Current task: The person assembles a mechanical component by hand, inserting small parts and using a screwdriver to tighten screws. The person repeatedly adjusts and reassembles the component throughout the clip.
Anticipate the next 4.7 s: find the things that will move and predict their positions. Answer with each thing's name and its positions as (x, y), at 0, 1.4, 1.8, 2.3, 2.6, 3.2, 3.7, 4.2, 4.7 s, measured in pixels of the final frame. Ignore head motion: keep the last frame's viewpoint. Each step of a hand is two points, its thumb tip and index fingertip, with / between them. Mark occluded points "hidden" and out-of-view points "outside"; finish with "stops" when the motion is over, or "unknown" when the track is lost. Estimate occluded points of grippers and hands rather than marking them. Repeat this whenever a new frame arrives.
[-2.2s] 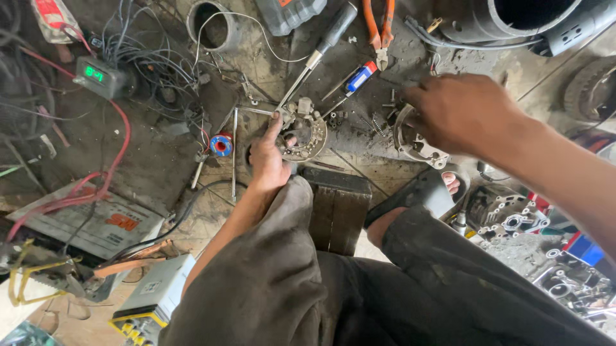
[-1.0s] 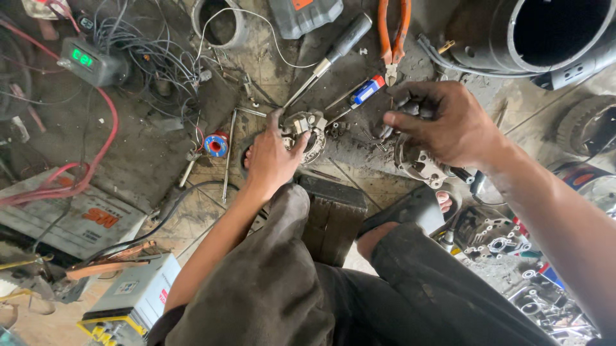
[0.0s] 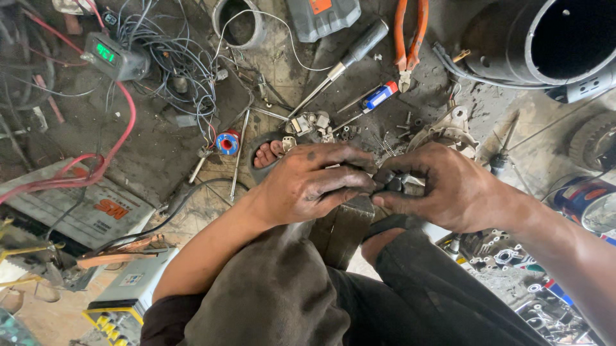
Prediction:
short thin metal wire: hidden (503, 242) (492, 239) (480, 235) (479, 230) hidden hidden (474, 242) (478, 237)
left hand: (360, 194)/(366, 180) (492, 243)/(479, 226) (488, 264)/(498, 256) (469, 249)/(472, 238) (469, 236)/(456, 218) (465, 279)/(468, 267) (465, 266)/(477, 255) (473, 247)/(466, 219) (491, 256)/(501, 244)
right hand: (376, 204)/(372, 184) (509, 246)/(541, 253) (479, 258)/(471, 222) (477, 244)/(488, 229) (481, 238)/(499, 233) (459, 233)/(441, 219) (462, 249)/(456, 236) (473, 253)/(496, 252) (479, 237)/(461, 224)

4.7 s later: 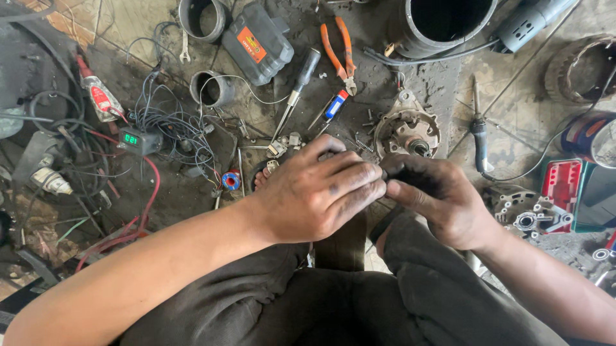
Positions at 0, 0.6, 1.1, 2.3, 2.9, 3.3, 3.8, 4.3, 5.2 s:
short thin metal wire: (376, 188) (378, 182) (377, 181) (375, 178) (390, 174) (393, 176) (387, 172) (392, 188) (391, 183)
left hand: (378, 198)/(385, 185) (366, 191)/(370, 170) (368, 188)/(367, 173) (358, 189)/(367, 161) (371, 182)/(376, 161) (377, 182)/(378, 164) (372, 201)/(374, 164) (375, 207)/(380, 175) (374, 186)/(376, 168)
right hand: (389, 190)/(380, 185) (392, 194)/(391, 179) (391, 196)/(391, 174) (393, 194)/(388, 173) (405, 189)/(404, 174) (411, 197)/(407, 181) (412, 193)/(407, 177) (408, 205)/(401, 185) (400, 194)/(415, 190)

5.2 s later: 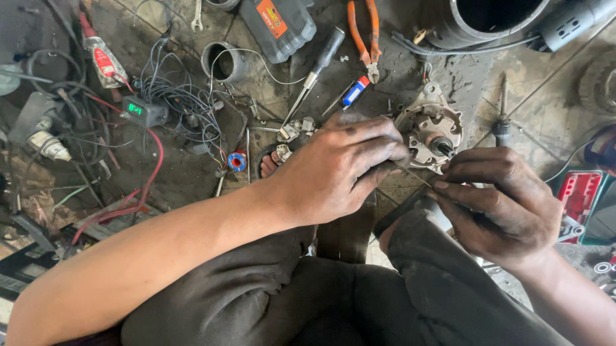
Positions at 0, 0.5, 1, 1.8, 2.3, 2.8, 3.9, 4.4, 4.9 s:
ring-shaped alternator rectifier and brush holder assembly: (297, 137) (297, 137) (297, 137) (297, 137) (297, 137) (297, 137) (340, 172) (344, 170) (345, 171)
short thin metal wire: (418, 177) (399, 167) (355, 178) (353, 180) (360, 158) (359, 159) (329, 161) (329, 157) (330, 149)
left hand: (399, 178)/(403, 159) (298, 127)/(288, 101) (331, 154)/(336, 144) (357, 139)/(355, 135) (351, 166)/(353, 151) (353, 166)/(352, 152) (328, 163)/(329, 149) (330, 167)/(330, 157) (330, 165)/(326, 155)
right hand: (425, 189)/(445, 187) (415, 179)/(428, 171) (379, 198)/(385, 184) (375, 199)/(380, 187) (365, 160)/(371, 152) (362, 159)/(367, 153) (337, 168)/(339, 161) (337, 164)/(338, 153) (341, 154)/(343, 146)

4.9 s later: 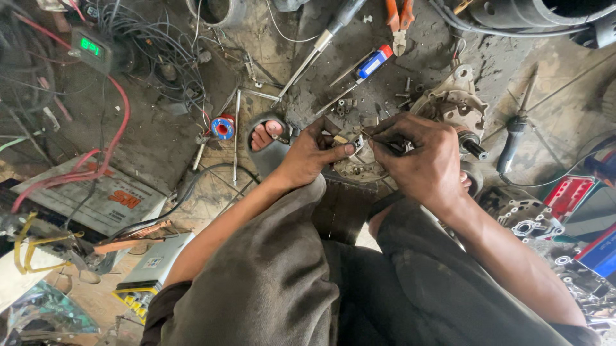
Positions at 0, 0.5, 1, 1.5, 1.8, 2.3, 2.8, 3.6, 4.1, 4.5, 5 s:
short thin metal wire: (364, 135) (366, 138) (367, 145) (368, 147) (364, 151) (359, 147) (356, 142) (369, 166) (365, 166) (362, 163) hidden
left hand: (351, 148)/(344, 134) (351, 148)/(341, 143) (354, 148)/(341, 146) (354, 150)/(343, 147) (357, 151)/(344, 143) (359, 156)/(351, 142) (357, 153)/(349, 142) (356, 155)/(356, 120) stops
right hand: (376, 143)/(381, 133) (374, 144)/(381, 134) (377, 152)/(383, 139) (379, 157)/(382, 145) (374, 157)/(375, 145) (371, 150)/(378, 137) (368, 145)/(378, 128) (381, 163)/(388, 149) (378, 164)/(386, 144) (372, 165)/(383, 146) (370, 164)/(379, 147)

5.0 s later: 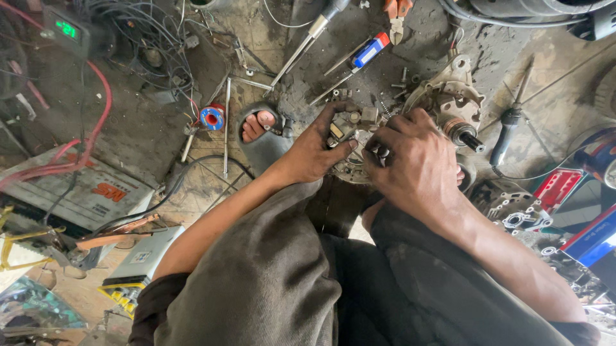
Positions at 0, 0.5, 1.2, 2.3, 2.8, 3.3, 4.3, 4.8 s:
ring-shaped alternator rectifier and brush holder assembly: (355, 145) (354, 144) (354, 142) (363, 119) (383, 119) (385, 118) stops
left hand: (354, 144)/(352, 107) (354, 146)/(354, 106) (355, 142)/(353, 101) (352, 157)/(347, 105) (350, 152)/(360, 126) (353, 152)/(364, 129) stops
right hand: (367, 156)/(376, 139) (360, 152)/(369, 133) (358, 149)/(372, 135) (365, 147)/(369, 136) (374, 152)/(384, 142) (378, 143)/(389, 139) (381, 146)/(392, 140) (380, 146)/(394, 148)

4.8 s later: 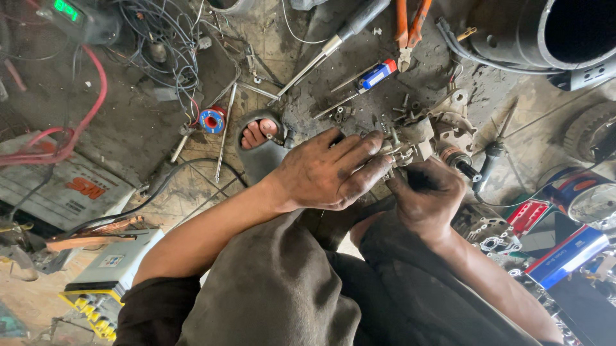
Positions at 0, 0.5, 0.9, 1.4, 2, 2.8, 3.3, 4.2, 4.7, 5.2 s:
ring-shaped alternator rectifier and brush holder assembly: (407, 147) (407, 148) (407, 149) (406, 151) (392, 145) (404, 147) (405, 147) (411, 153) (412, 153) (442, 140)
left hand: (369, 178)/(389, 156) (371, 179)/(390, 157) (374, 182)/(391, 159) (369, 180)/(389, 159) (368, 180)/(377, 143) (366, 174)/(383, 155) (371, 178)/(385, 159) (376, 188)/(391, 167) (374, 188)/(392, 164) (408, 160)/(444, 134)
right hand: (391, 171)/(404, 174) (391, 173)/(401, 174) (393, 173)/(405, 172) (392, 179)/(406, 169) (388, 173)/(397, 161) (390, 176)/(405, 169) (391, 172)/(399, 165) (390, 176)/(404, 168) (395, 171)/(403, 165) (421, 160)/(430, 155)

